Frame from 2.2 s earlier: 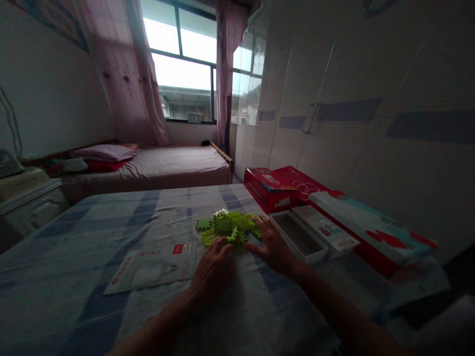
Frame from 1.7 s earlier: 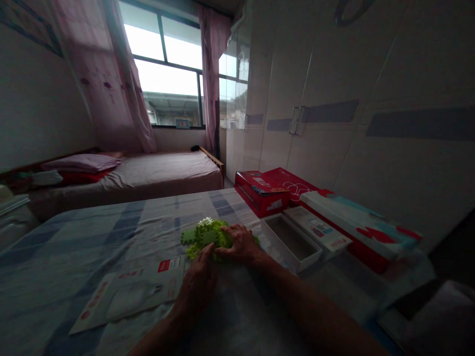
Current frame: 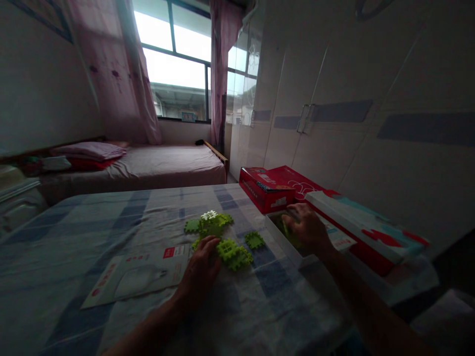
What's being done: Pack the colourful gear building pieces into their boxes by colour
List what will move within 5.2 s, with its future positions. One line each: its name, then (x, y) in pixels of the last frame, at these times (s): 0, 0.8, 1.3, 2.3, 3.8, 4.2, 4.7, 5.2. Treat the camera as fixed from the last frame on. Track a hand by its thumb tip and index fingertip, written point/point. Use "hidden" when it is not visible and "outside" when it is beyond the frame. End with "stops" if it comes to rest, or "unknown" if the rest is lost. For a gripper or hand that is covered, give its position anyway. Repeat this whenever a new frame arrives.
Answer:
bunch of green gear pieces: (291, 227) (297, 240) hidden hidden hidden hidden hidden hidden
bunch of green gear pieces: (235, 254) (229, 250) (287, 219) (294, 233) (288, 232) stops
left hand: (216, 257)/(221, 242) (220, 258)/(226, 246) (220, 253)/(227, 254) (219, 256)/(227, 257) (219, 256)/(226, 257) (218, 253)/(225, 251) (202, 237)/(201, 223) (214, 220)/(215, 221)
right hand: (283, 217)/(285, 210) (229, 264)/(224, 237) (287, 224)/(285, 212) (293, 239)/(288, 232) (298, 231)/(292, 229) (264, 239)/(260, 235) (233, 242)/(229, 233) (207, 236)/(213, 212)

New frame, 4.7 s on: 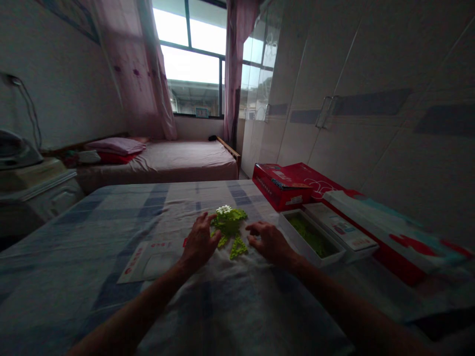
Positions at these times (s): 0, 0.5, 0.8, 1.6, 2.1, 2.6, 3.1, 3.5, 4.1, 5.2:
bunch of green gear pieces: (229, 218) (232, 218) (240, 223) (237, 229) (256, 223) (306, 213) (306, 229) (313, 239) (312, 235) hidden
left hand: (218, 229)/(217, 216) (229, 214)/(230, 215) (230, 217)/(235, 219) (228, 220)/(229, 217) (230, 226)/(234, 222) stops
right hand: (248, 237)/(244, 228) (223, 229)/(228, 206) (233, 231)/(238, 211) (234, 235)/(239, 223) (246, 214)/(252, 212) (297, 193)/(300, 195) (306, 216)/(302, 211) (314, 247)/(306, 230) (321, 240)/(315, 233) (298, 218)/(293, 208)

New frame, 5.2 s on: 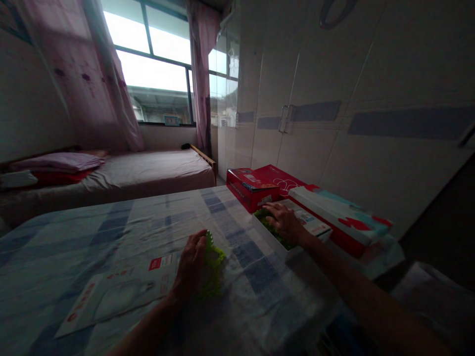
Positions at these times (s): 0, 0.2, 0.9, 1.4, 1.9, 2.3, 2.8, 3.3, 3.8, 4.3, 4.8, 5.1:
green square gear piece: hidden hidden (210, 242) (210, 239) (253, 217) (264, 259) (264, 259) (264, 259) (264, 259) (259, 256) (273, 216) hidden
lime green gear frame: hidden hidden (217, 258) (215, 258) (262, 240) (285, 284) (282, 272) (289, 239) (287, 240) hidden hidden hidden
left hand: (204, 237)/(208, 233) (204, 238)/(209, 233) (209, 243)/(207, 233) (205, 239)/(203, 230) (210, 241)/(211, 233) (208, 241)/(211, 234) (207, 241)/(211, 234) (208, 241)/(212, 234) (209, 241)/(212, 235) (211, 243)/(214, 237) stops
right hand: (268, 218)/(263, 208) (267, 218)/(263, 215) (269, 227)/(265, 226) (235, 249)/(228, 233) (265, 221)/(261, 217) (289, 237)/(284, 234) (289, 281)/(285, 284) (291, 227)/(288, 227) (290, 233)/(287, 233) (261, 268)/(258, 258) (277, 211)/(275, 205) (270, 218)/(271, 210)

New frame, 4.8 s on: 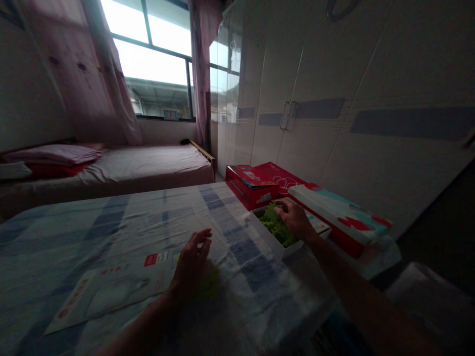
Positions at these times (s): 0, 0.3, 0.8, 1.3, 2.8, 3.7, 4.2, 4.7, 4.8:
lime green gear piece: (208, 285) (208, 285) (208, 285) (212, 263) (271, 219) hidden hidden hidden hidden
lime green gear piece: hidden hidden (192, 261) hidden hidden hidden (265, 226) (265, 221) (265, 221)
left hand: (209, 240)/(212, 233) (209, 240)/(212, 233) (186, 232)/(193, 223) (199, 241)/(203, 231) (205, 252)/(214, 245) (207, 240)/(208, 238) (208, 238)/(211, 238) stops
right hand: (276, 209)/(274, 203) (269, 215)/(270, 207) (214, 288)/(205, 259) (210, 265)/(206, 257) (273, 218)/(275, 217) unknown

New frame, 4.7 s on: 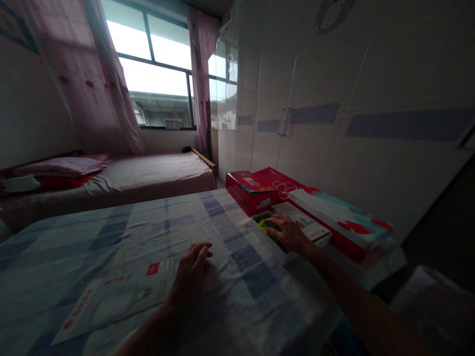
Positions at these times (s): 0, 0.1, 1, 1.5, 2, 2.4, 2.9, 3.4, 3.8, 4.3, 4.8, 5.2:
white light bulb packaging card: (118, 300) (118, 300) (118, 300) (118, 300) (118, 300) (122, 301) (220, 326) (242, 304) (283, 221) (283, 217) (233, 263) (231, 262)
left hand: (208, 246)/(213, 248) (209, 246)/(213, 248) (209, 247)/(215, 250) (214, 256)/(222, 256) (131, 314)/(138, 271) (126, 312)/(134, 271) outside/(227, 277) (222, 302)/(229, 260) (207, 266)/(212, 250) (208, 268)/(213, 254) (222, 254)/(224, 283) (218, 256)/(220, 277)
right hand: (268, 229)/(265, 222) (266, 229)/(265, 223) (265, 226)/(262, 217) (278, 239)/(279, 227) (284, 261)/(284, 238) (277, 295)/(275, 272) outside/(235, 293) (249, 333)/(256, 272) (269, 233)/(285, 219) (276, 229)/(289, 216) (263, 241)/(266, 222) (279, 217)/(278, 218)

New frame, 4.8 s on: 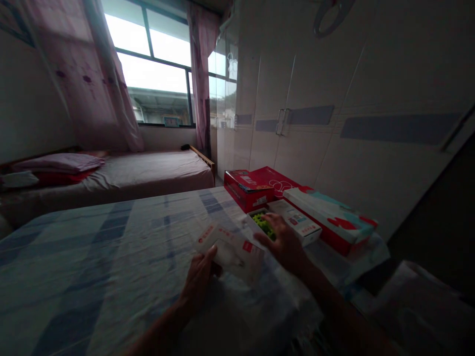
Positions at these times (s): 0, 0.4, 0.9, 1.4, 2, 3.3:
white light bulb packaging card: (229, 251) (227, 251) (227, 253) (226, 253) (227, 253) (253, 229)
left hand: (219, 245)/(220, 271) (215, 247)/(217, 266) (214, 247)/(217, 266) (216, 246)/(217, 268) (216, 248)/(218, 266) (248, 222)/(251, 232)
right hand: (257, 234)/(260, 217) (273, 213)/(272, 214) (269, 212)/(267, 214) (269, 211)/(267, 212) (275, 215)/(272, 216) (262, 253)/(265, 222)

